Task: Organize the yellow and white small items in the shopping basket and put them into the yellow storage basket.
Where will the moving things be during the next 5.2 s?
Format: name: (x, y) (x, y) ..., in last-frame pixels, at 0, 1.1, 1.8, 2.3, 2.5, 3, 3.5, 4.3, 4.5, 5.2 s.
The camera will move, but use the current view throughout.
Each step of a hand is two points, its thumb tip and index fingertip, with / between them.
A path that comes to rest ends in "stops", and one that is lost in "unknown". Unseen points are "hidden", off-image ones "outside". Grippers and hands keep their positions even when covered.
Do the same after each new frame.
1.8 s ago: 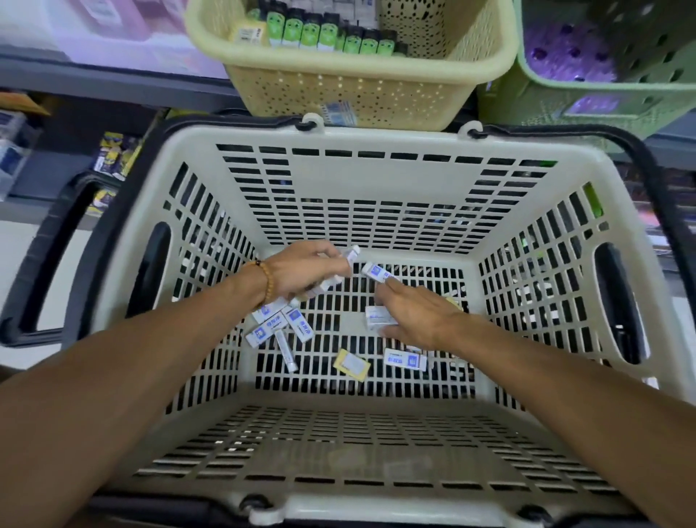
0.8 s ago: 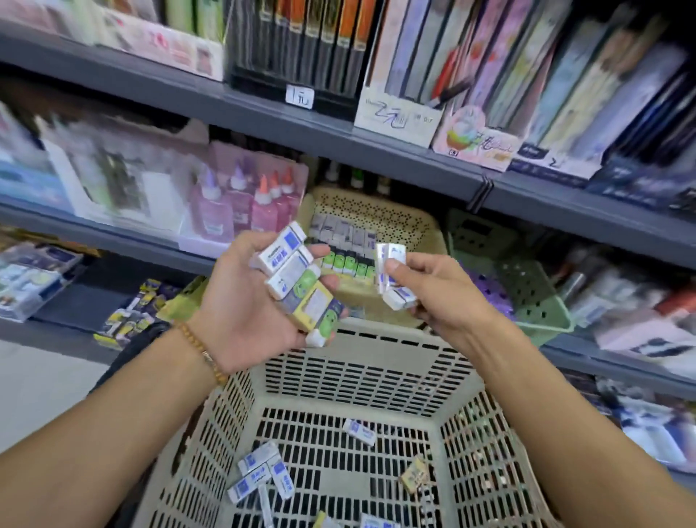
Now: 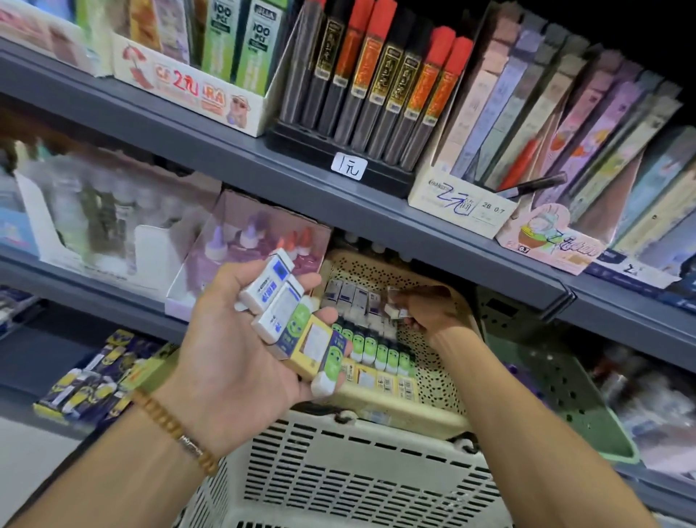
yellow eraser with white label: (311, 345) (296, 343) (323, 379) (308, 378) (301, 341) (289, 331) (312, 334) (344, 370) (350, 358) (347, 347)
pair of white and blue erasers: (272, 294) (258, 292) (293, 318) (380, 296) (379, 303) (375, 306) hidden hidden hidden hidden
small stack of white erasers: (396, 308) (344, 287) hidden hidden hidden hidden hidden hidden hidden hidden
green cartoon eraser: (331, 365) (316, 360) (336, 403) (327, 393) (321, 361) (310, 351) (368, 314) hidden hidden hidden
green cartoon eraser: (294, 326) (279, 322) (310, 353) (302, 335) (280, 319) (267, 315) (290, 313) (326, 335) (374, 299) (406, 353)
left hand: (276, 264)/(325, 286) (264, 263)/(314, 276) (308, 286)/(358, 304) (332, 356)/(344, 328) (321, 366)/(331, 309) (312, 347)/(315, 309) (323, 325)/(321, 315) (349, 347)/(362, 343) (359, 353)/(365, 349) (351, 342)/(351, 331)
right hand: (389, 291)/(392, 303) (345, 297)/(347, 288) (306, 307)/(295, 293) (392, 293)/(389, 291) (389, 293)/(385, 297) (375, 269)/(369, 271) (373, 306)/(371, 297) (335, 332)/(333, 327) (376, 295)/(375, 292) (408, 351)/(412, 339)

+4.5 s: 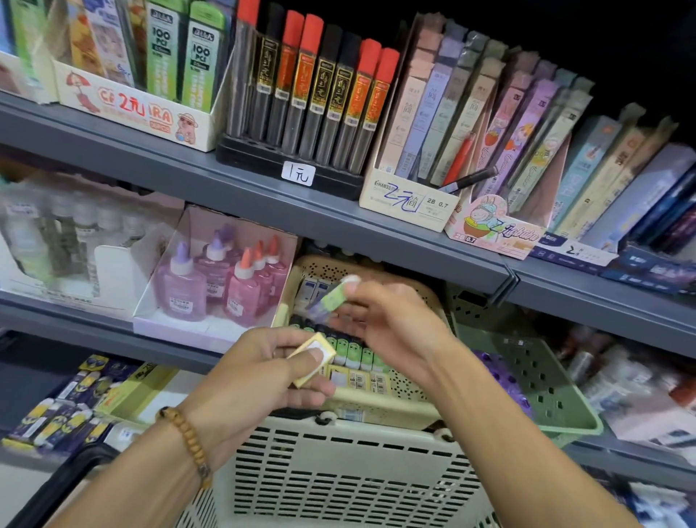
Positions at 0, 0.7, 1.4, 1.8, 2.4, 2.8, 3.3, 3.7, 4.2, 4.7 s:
yellow eraser with white label: (312, 357) (309, 346) (310, 341) (296, 356) stops
green cartoon eraser: (332, 298) (379, 350) hidden hidden hidden hidden hidden hidden hidden hidden
left hand: (322, 351)/(328, 348) (314, 342)/(314, 331) (314, 336)/(308, 331) (258, 341)/(267, 337) (260, 407)/(274, 406) outside outside outside outside outside
right hand: (334, 294)/(332, 291) (380, 348)/(384, 336) (311, 328)/(305, 327) (304, 341)/(299, 350) (372, 327)/(357, 330) outside outside outside outside outside

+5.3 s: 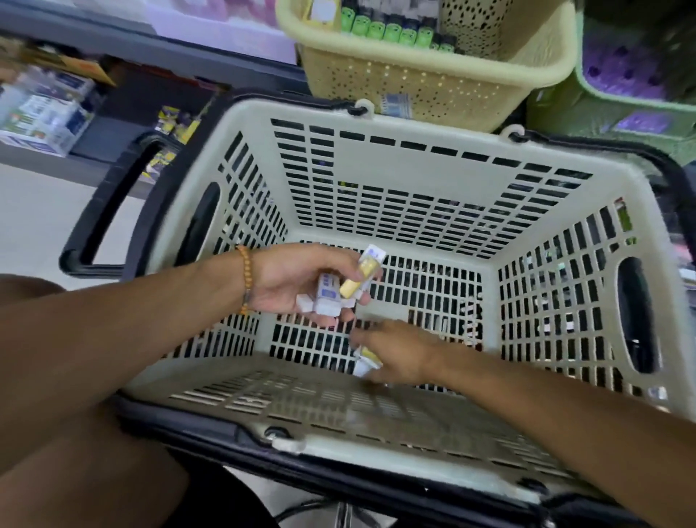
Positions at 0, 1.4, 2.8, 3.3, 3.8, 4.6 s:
yellow eraser with white label: (359, 278) outside outside outside outside outside
yellow eraser with barcode: (371, 357) outside hidden hidden outside hidden
white and blue eraser: (360, 353) outside outside outside hidden hidden
bunch of white and blue erasers: (326, 296) (258, 15) (271, 33) (276, 39) (281, 45) (283, 52)
left hand: (363, 282)/(380, 278) outside outside outside outside outside
right hand: (365, 374)/(354, 347) outside outside outside outside outside/(330, 2)

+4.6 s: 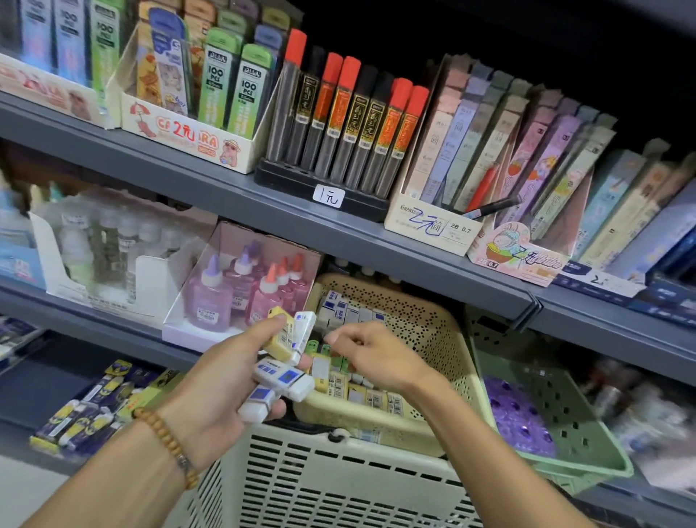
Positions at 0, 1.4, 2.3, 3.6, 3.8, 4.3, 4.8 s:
yellow eraser with white label: (281, 335) (305, 339) hidden hidden hidden hidden hidden
bunch of white and blue erasers: (278, 383) (293, 389) (298, 365) (311, 349) (312, 347) (318, 348) (371, 319)
left hand: (288, 315)/(304, 334) (306, 334)/(318, 347) (308, 367)/(316, 333) (314, 350)/(313, 342) (315, 349)/(315, 341) (318, 349)/(318, 343) (338, 382)/(323, 358)
right hand: (323, 335)/(322, 359) (307, 314)/(302, 318) (320, 357)/(320, 358) (339, 320)/(350, 299) (359, 309)/(356, 312) (342, 301)/(335, 303) (373, 306)/(373, 305)

